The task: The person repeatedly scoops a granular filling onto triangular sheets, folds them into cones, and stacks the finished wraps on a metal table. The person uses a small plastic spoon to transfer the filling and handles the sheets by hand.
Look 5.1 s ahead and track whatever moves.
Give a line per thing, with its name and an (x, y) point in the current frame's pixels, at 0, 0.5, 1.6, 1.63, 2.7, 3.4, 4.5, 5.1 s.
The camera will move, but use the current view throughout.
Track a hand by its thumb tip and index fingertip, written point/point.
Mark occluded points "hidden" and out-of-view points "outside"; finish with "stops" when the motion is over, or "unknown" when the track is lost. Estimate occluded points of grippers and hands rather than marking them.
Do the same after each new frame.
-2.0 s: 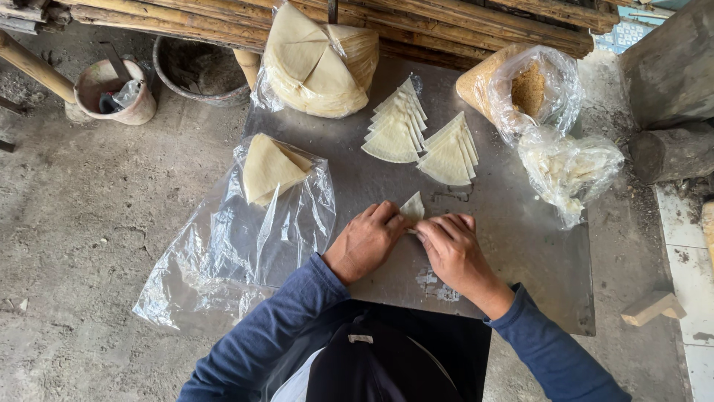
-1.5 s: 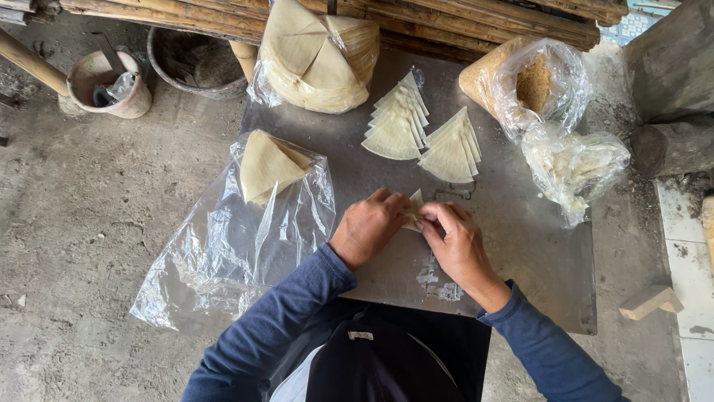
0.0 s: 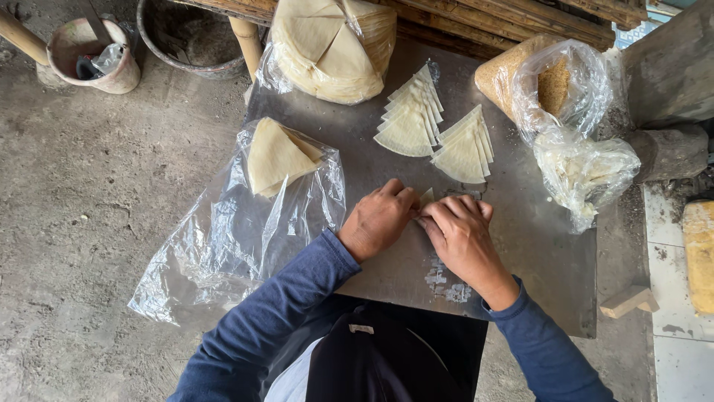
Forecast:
triangular pastry sheet with filling: (424, 202) (423, 202) (421, 183) (420, 187) (421, 176) (404, 322) hidden hidden
triangular pastry sheet: (460, 161) (460, 161) (460, 161) (460, 161) (460, 161) (460, 161) (475, 152) (459, 167)
left hand: (412, 211)/(412, 201) (414, 205)/(410, 199) (405, 196)/(411, 176) (404, 196)/(411, 176) (404, 185)/(406, 167) (393, 169)/(391, 149) (437, 160)/(441, 154) (437, 163)/(437, 153)
right hand: (421, 222)/(424, 217) (426, 215)/(425, 209) (412, 209)/(435, 165) (410, 220)/(435, 175) (429, 184)/(428, 170) (419, 329)/(411, 319) (452, 181)/(465, 159) (455, 188)/(457, 182)

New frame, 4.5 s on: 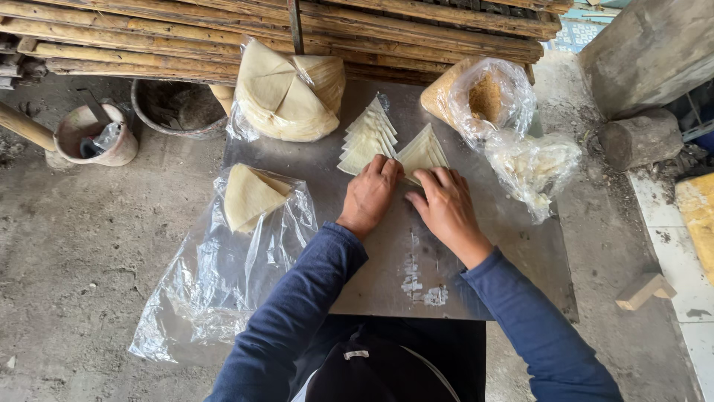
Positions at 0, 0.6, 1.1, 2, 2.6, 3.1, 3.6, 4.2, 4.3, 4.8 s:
triangular pastry sheet: (422, 164) (412, 180) (405, 197) (398, 225) stops
small white plastic spoon: hidden hidden hidden hidden (491, 120) (486, 120) (490, 111) (495, 116) (502, 113) (466, 168)
left hand: (395, 177)/(398, 171) (396, 180)/(395, 171) (388, 170)/(386, 166) (382, 226)/(372, 217) (380, 228)/(372, 223) (381, 227)/(376, 221) (382, 228)/(377, 223) (379, 229)/(376, 222) (379, 229)/(374, 222) (374, 228)/(368, 219)
right hand: (409, 193)/(416, 172) (414, 199)/(414, 193) (402, 217)/(402, 208) (430, 186)/(426, 166) (497, 126)/(503, 117) (491, 110)/(493, 110) (514, 120)/(511, 118) (526, 125)/(516, 123) (533, 125)/(524, 121) (502, 184)/(494, 178)

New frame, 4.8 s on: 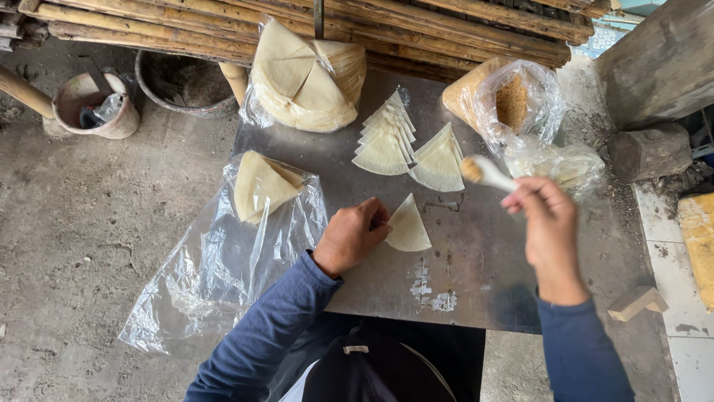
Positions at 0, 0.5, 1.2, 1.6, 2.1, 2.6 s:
small white plastic spoon: (490, 174) (421, 229) (417, 230) (428, 224) (542, 113) (507, 120)
right hand: (522, 192)/(514, 186) (451, 236)/(448, 230) (449, 242)/(445, 233) (461, 229)/(454, 225) (569, 129)/(563, 120) (435, 252)/(433, 233)

